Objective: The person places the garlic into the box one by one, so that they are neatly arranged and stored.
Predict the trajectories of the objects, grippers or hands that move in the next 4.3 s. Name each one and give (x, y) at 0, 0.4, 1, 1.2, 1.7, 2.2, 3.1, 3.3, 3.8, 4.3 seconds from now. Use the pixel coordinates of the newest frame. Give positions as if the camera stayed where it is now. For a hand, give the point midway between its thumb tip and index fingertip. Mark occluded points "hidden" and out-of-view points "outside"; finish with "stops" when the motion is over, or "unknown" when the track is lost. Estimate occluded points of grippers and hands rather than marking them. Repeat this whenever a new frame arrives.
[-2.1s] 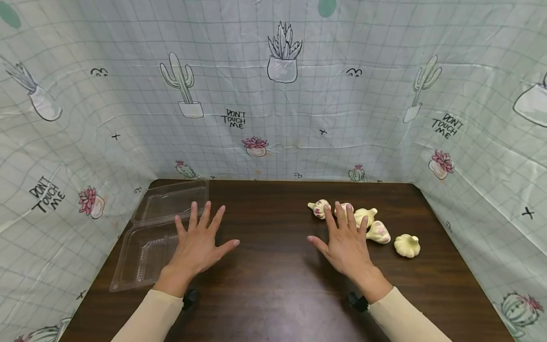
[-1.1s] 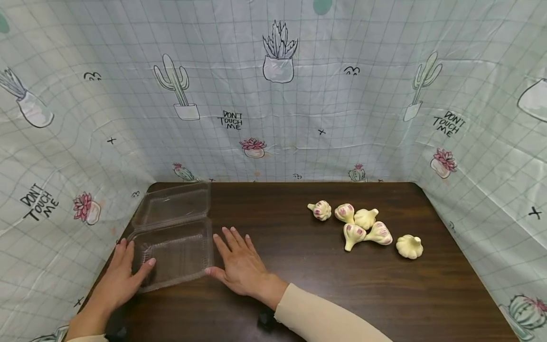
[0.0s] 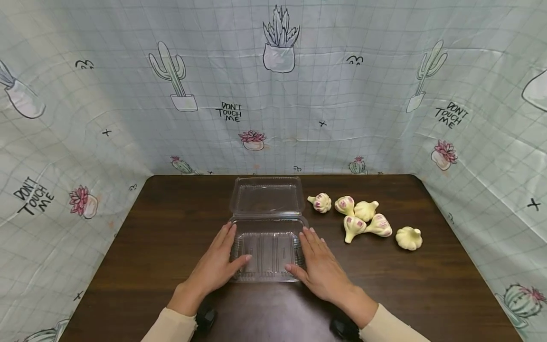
left hand: (245, 238) (238, 222) (241, 228) (240, 229) (238, 231) stops

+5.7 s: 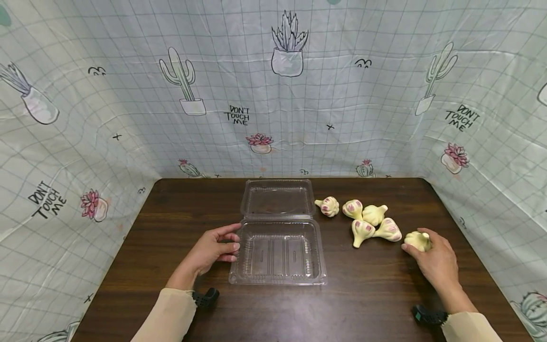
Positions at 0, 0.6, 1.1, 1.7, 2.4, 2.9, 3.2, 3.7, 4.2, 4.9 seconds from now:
garlic bulb: (416, 242) (414, 240) (412, 237) (399, 228) (351, 222) (315, 217) (292, 217) (268, 233) (260, 240) (261, 243)
right hand: (411, 235) (411, 234) (411, 231) (396, 221) (351, 213) (315, 211) (292, 211) (268, 227) (260, 233) (260, 236)

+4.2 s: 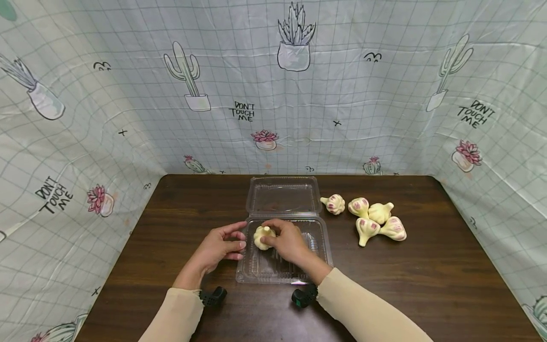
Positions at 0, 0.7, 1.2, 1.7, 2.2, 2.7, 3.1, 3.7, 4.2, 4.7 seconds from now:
right hand: (264, 231) (264, 234) (263, 236) (264, 236) (268, 232) (305, 221) (351, 213) (369, 219) (360, 223) (361, 223)

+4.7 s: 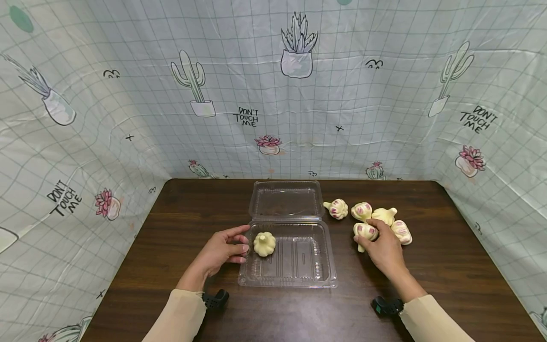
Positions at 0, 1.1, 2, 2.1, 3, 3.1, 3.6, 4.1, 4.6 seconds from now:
garlic bulb with purple streaks: (364, 233) (361, 232) (361, 231) (361, 231) (361, 228) (359, 228) (353, 227) (341, 224) (319, 223)
right hand: (364, 228) (363, 227) (360, 226) (360, 225) (362, 224) (362, 223) (357, 222) (347, 217) (323, 217)

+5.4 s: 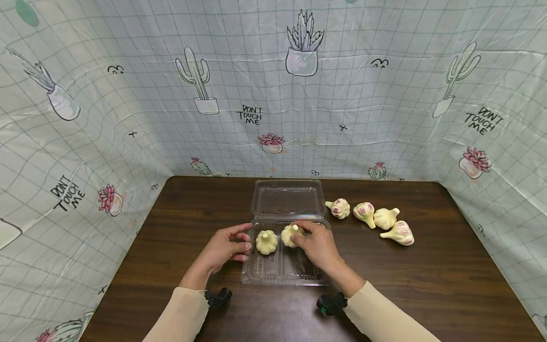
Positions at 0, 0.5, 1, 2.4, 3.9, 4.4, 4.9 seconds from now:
right hand: (293, 228) (290, 236) (290, 235) (310, 218) (394, 223) (395, 230) (396, 230)

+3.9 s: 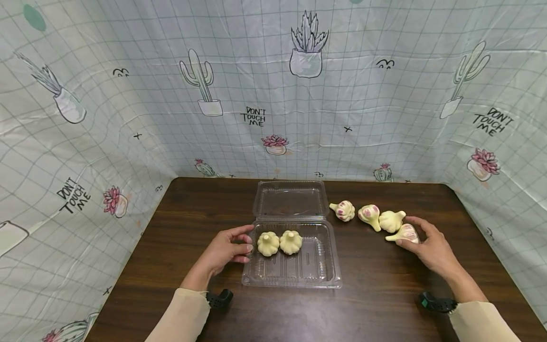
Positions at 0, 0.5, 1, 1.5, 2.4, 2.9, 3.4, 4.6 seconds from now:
garlic bulb with purple streaks: (406, 235) (407, 238) (406, 237) (404, 237) (400, 236) (390, 233) (377, 231) (323, 232)
right hand: (400, 226) (401, 234) (402, 234) (397, 231) (395, 230) (391, 226) (377, 225) (324, 228)

